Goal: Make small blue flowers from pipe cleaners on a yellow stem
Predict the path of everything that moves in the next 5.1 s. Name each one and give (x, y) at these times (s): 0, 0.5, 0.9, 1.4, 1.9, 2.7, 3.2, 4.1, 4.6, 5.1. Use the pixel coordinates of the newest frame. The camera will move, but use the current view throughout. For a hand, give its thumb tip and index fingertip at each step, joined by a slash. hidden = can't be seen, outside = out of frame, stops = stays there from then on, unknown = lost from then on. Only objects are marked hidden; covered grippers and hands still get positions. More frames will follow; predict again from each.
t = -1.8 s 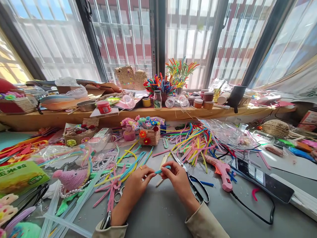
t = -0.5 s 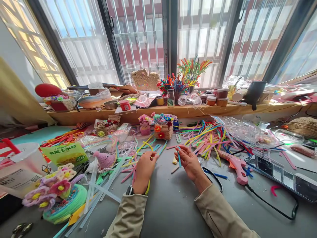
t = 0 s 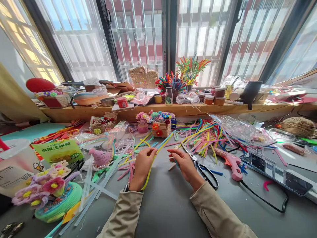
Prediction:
blue pipe cleaner (folded petal bunch): (177, 162) (179, 158) (185, 157) hidden hidden hidden hidden hidden hidden (175, 161)
blue pipe cleaner: (165, 142) (169, 152) (171, 154) (169, 158) (165, 152) (166, 158) (167, 156) (168, 155) (169, 152) (166, 150)
left hand: (156, 150)/(157, 151) (166, 154)/(167, 160) (164, 153)/(165, 156) (164, 154)/(164, 156) (166, 154)/(165, 152) (162, 151)/(163, 151) (163, 152)/(164, 153) (163, 153)/(165, 154) (167, 157)/(168, 159) (168, 157)/(167, 157)
right hand: (172, 153)/(169, 151) (179, 146)/(175, 146) (182, 145)/(180, 145) (177, 148)/(173, 148) (168, 159)/(164, 158) (164, 162)/(165, 155) (171, 158)/(170, 158) (174, 157)/(173, 158) (176, 153)/(174, 146) (176, 152)/(176, 149)

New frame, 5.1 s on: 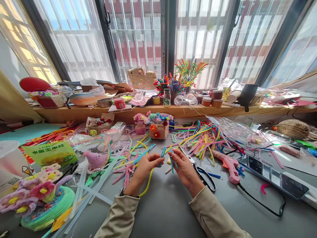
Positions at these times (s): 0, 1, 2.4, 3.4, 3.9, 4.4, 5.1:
blue pipe cleaner (folded petal bunch): (172, 164) (166, 162) (167, 159) (163, 166) hidden hidden (153, 158)
blue pipe cleaner: (145, 153) (145, 153) (145, 153) (145, 153) (148, 150) (148, 143) (170, 154)
left hand: (165, 160)/(164, 160) (167, 161)/(168, 161) (169, 163)/(169, 162) (169, 163)/(167, 174) (140, 157)/(141, 153) (142, 153)/(141, 152) (162, 157)/(161, 164)
right hand: (173, 155)/(173, 151) (170, 158)/(171, 152) (170, 159)/(166, 154) (168, 159)/(163, 155) (171, 156)/(168, 152) (171, 156)/(168, 153) (180, 150)/(179, 150)

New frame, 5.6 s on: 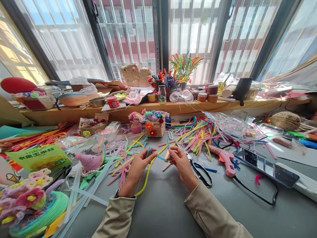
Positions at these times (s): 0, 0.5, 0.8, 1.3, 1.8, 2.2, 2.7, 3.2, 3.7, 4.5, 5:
blue pipe cleaner (folded petal bunch): (149, 152) (148, 152) (148, 152) (148, 153) (147, 153) (147, 153) (146, 153) (145, 152) (146, 151) (155, 154) (158, 158)
blue pipe cleaner: (166, 157) (165, 158) (163, 161) (162, 162) (161, 157) (160, 157) (160, 157) (160, 157) (162, 153) (164, 160) (164, 164)
left hand: (158, 155)/(157, 150) (157, 153)/(155, 149) (156, 153)/(155, 148) (156, 153)/(156, 153) (156, 153)/(155, 153) (156, 154)/(155, 153) (155, 153)/(154, 153) (154, 152)/(153, 152) (154, 151)/(154, 152) (163, 158)/(163, 153) (165, 161)/(165, 161)
right hand: (170, 150)/(169, 150) (167, 154)/(163, 151) (165, 157)/(159, 155) (165, 158)/(159, 156) (161, 163)/(162, 160) (163, 161)/(163, 163) (164, 160)/(164, 163) (164, 160)/(165, 163) (166, 154)/(165, 154) (168, 155)/(164, 150) (166, 157)/(164, 157)

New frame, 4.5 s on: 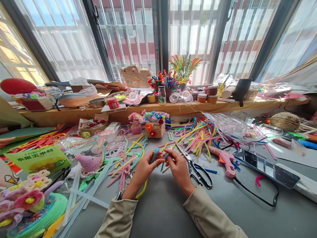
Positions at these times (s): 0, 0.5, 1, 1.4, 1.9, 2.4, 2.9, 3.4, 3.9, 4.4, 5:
blue pipe cleaner (folded petal bunch): (155, 155) (158, 159) (161, 164) (161, 165) (160, 167) (160, 168) (158, 168) (159, 163) (141, 152) (135, 151) (135, 146)
blue pipe cleaner: hidden hidden (136, 160) (136, 160) (136, 160) (136, 160) (136, 160) (136, 160) hidden hidden (149, 144)
left hand: (163, 159)/(163, 154) (165, 162)/(164, 162) (166, 164)/(170, 161) (165, 163)/(171, 163) (164, 161)/(169, 169) (166, 165)/(167, 174) (165, 162)/(167, 169) (165, 161)/(169, 164) (145, 155)/(146, 153) (136, 161)/(139, 157) (142, 151)/(141, 150)
right hand: (168, 156)/(164, 151) (166, 158)/(164, 158) (165, 157)/(162, 157) (166, 156)/(163, 157) (165, 157)/(162, 154) (165, 159)/(159, 154) (165, 159)/(159, 156) (163, 158)/(158, 154) (162, 159)/(158, 155) stops

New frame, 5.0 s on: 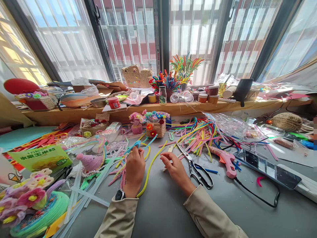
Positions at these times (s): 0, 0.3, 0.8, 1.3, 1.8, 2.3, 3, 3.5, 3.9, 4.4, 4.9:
blue pipe cleaner (folded petal bunch): (136, 145) (151, 153) (147, 152) (138, 151) (139, 151) (141, 152) (145, 151) (151, 151) (156, 153) (158, 156) (158, 157)
blue pipe cleaner: (150, 143) (168, 154) (166, 154) (162, 149) (164, 150) (166, 150) (170, 152) (175, 153) (173, 152) (172, 152) (171, 154)
left hand: (143, 151)/(142, 149) (160, 157)/(158, 150) (158, 155)/(154, 149) (148, 149)/(145, 146) (152, 151)/(147, 149) (153, 152)/(148, 149) (156, 154)/(152, 149) (156, 151)/(159, 152) (160, 155)/(164, 154) (162, 160)/(166, 157) (161, 159)/(166, 157)
right hand: (163, 157)/(160, 156) (165, 156)/(162, 157) (173, 150)/(171, 152) (178, 148)/(178, 147) (180, 145)/(180, 146) (181, 145)/(182, 147) (167, 154)/(166, 152) (169, 154)/(168, 152) (170, 152)/(168, 153) (169, 153)/(167, 157) (167, 155)/(164, 158)

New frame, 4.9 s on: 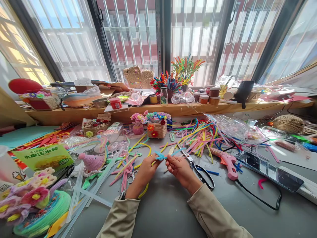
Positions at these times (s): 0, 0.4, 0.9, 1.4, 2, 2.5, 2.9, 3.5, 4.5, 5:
blue pipe cleaner (folded petal bunch): (159, 158) (160, 158) (161, 158) (158, 161) (156, 165) (158, 166) (160, 167) (159, 167) (160, 156) (161, 156)
blue pipe cleaner: (173, 155) (173, 153) (173, 153) (170, 156) (166, 157) (165, 158) hidden hidden hidden hidden
left hand: (162, 159)/(168, 158) (163, 160)/(165, 159) (165, 162)/(164, 148) (163, 157)/(165, 155) (161, 156)/(164, 159) (163, 158)/(166, 162) (165, 160)/(165, 166) (164, 156)/(168, 161) (162, 156)/(161, 165) (163, 158)/(161, 166)
right hand: (169, 155)/(166, 159) (170, 154)/(168, 158) (170, 154)/(168, 157) (169, 155)/(165, 157) (167, 161)/(165, 152) (166, 161)/(161, 157) (168, 160)/(165, 161) (166, 162)/(164, 163) (166, 161)/(163, 155) (167, 160)/(164, 156)

